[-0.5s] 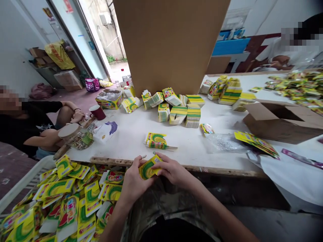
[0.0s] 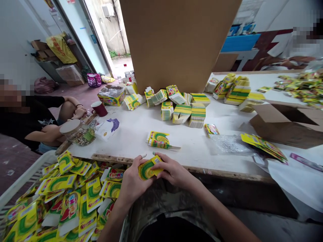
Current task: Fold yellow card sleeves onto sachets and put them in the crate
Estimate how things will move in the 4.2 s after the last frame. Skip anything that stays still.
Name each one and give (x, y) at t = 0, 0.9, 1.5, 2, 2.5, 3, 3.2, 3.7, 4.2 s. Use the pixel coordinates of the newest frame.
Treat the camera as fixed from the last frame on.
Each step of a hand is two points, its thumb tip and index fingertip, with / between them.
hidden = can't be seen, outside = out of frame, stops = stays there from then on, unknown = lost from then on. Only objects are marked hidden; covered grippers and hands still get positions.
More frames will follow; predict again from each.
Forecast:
yellow card sleeve: (150, 167) (105, 194) (107, 195) (112, 217) stops
white plastic crate of yellow sleeves: (61, 198) (61, 198) (61, 198) (61, 198) (55, 231) (63, 229) (68, 220) (58, 232) (52, 235)
left hand: (154, 174)/(145, 157) (107, 200)/(98, 188) (92, 175)/(84, 169) (63, 191)/(56, 190) outside outside outside (64, 234)/(56, 230) outside
right hand: (157, 173)/(151, 169) (109, 180)/(107, 176) (116, 184)/(115, 173) (116, 188)/(114, 175) (129, 177)/(132, 162) (128, 183)/(123, 175) (130, 188)/(124, 182) (131, 184)/(129, 173) (152, 176)/(149, 177)

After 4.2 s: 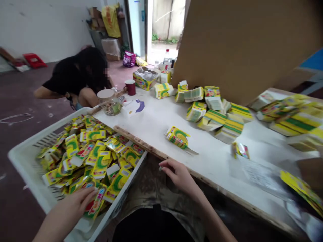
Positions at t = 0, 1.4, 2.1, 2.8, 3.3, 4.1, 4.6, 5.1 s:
yellow card sleeve: hidden (145, 158) (155, 157) (162, 168) (153, 168) (146, 170) (141, 164) (134, 161)
left hand: (95, 194)/(98, 191) (136, 155)/(149, 156) (145, 159)/(147, 148) (163, 180)/(160, 161) (155, 179)/(150, 152) (145, 181)/(144, 152) (138, 173)/(135, 152) (131, 168)/(120, 155)
right hand: (165, 167)/(161, 166) (146, 178)/(150, 173) (166, 164)/(164, 165) (168, 159)/(159, 153) (154, 174)/(148, 163) (144, 178)/(139, 174) (139, 168)/(140, 150) (134, 162)/(135, 150)

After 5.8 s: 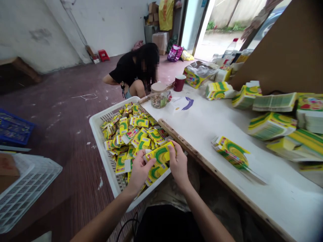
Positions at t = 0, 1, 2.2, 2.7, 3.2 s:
white plastic crate of yellow sleeves: (132, 148) (132, 148) (93, 173) (58, 196) (107, 166)
yellow card sleeve: (160, 155) (168, 151) hidden hidden hidden
left hand: (156, 157)/(152, 152) (113, 153)/(100, 150) unknown
right hand: (171, 147)/(169, 141) (170, 156)/(170, 151) (136, 193)/(139, 166) (119, 175)/(122, 167) (156, 159)/(154, 153)

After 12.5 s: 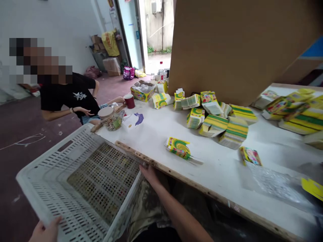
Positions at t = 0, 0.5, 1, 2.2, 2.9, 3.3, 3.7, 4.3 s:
empty white plastic crate: (86, 185) (100, 171) stops
yellow card sleeve: (179, 146) (176, 145) (177, 144) (159, 177) (157, 178) (159, 177) (159, 180) (159, 171)
right hand: (140, 165)/(140, 159) (180, 154)/(180, 150) (184, 153)/(188, 152) (172, 185)/(167, 182) (169, 187)/(162, 167) (171, 187)/(165, 180) (170, 192)/(165, 181) (170, 181)/(167, 171)

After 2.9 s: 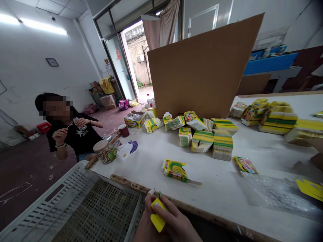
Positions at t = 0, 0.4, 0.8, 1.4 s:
yellow card sleeve: (158, 213) (160, 212) (160, 215) (159, 203)
left hand: (167, 223)/(156, 196) (162, 222)/(155, 198) (166, 225)/(156, 199) (153, 199)/(147, 191)
right hand: (166, 219)/(158, 196) (171, 221)/(163, 213) (170, 227)/(164, 215) (169, 213)/(165, 201)

